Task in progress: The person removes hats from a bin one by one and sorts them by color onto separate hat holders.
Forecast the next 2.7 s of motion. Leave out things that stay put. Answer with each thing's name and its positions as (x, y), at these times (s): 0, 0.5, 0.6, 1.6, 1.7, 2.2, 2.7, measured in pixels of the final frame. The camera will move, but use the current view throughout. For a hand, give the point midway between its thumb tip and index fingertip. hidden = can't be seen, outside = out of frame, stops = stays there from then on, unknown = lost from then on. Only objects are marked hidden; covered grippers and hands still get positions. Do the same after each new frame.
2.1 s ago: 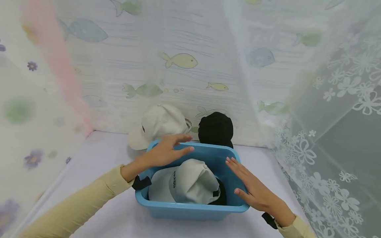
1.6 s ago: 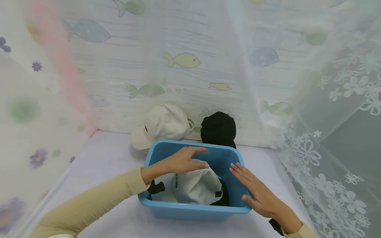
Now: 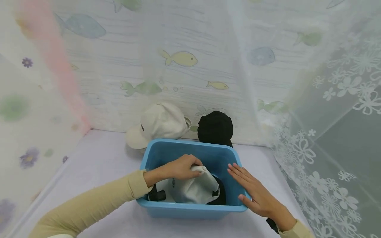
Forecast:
white baseball cap with dark lettering: (190, 186) (195, 185) (195, 184) (200, 176) (199, 173) (192, 139) (173, 110)
left hand: (201, 172) (199, 168) (199, 168) (202, 153) (200, 148) (190, 109) (167, 76)

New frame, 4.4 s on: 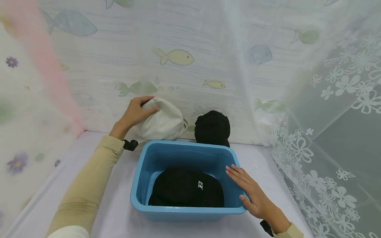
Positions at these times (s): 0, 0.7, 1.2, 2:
left hand: (155, 102) (145, 103) (114, 128) (119, 137)
right hand: (230, 182) (229, 183) (210, 163) (176, 113)

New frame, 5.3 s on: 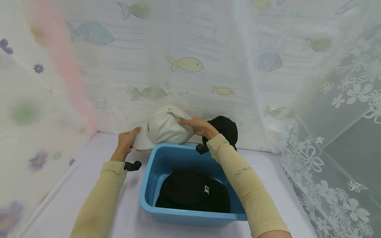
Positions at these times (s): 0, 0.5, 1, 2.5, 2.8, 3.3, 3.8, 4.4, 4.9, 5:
left hand: (136, 130) (135, 130) (135, 132) (130, 133) (142, 148) (156, 175) stops
right hand: (184, 120) (182, 119) (182, 124) (187, 128) (183, 146) (181, 180) (179, 188) (174, 190) (178, 186) (178, 186)

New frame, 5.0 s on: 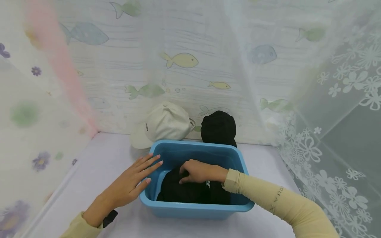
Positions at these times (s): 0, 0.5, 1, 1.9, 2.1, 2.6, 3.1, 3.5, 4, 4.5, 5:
black baseball cap with white emblem: (190, 188) (189, 189) (192, 186) (193, 172) (196, 166) (209, 144) (227, 123) (224, 123) (221, 124) (220, 128) (220, 130)
right hand: (177, 181) (180, 187) (187, 182) (197, 160) (201, 153) (219, 135) (235, 110) (228, 106) (221, 109) (218, 114) (219, 115)

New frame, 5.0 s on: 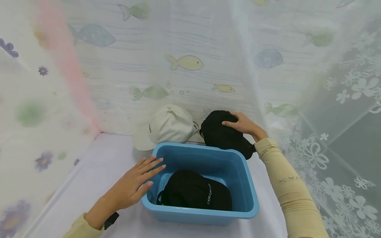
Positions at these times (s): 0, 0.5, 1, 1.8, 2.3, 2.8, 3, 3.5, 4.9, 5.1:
right hand: (223, 118) (221, 118) (222, 118) (247, 136) (250, 147) (247, 146) (246, 145) (246, 141) (252, 136) (247, 133)

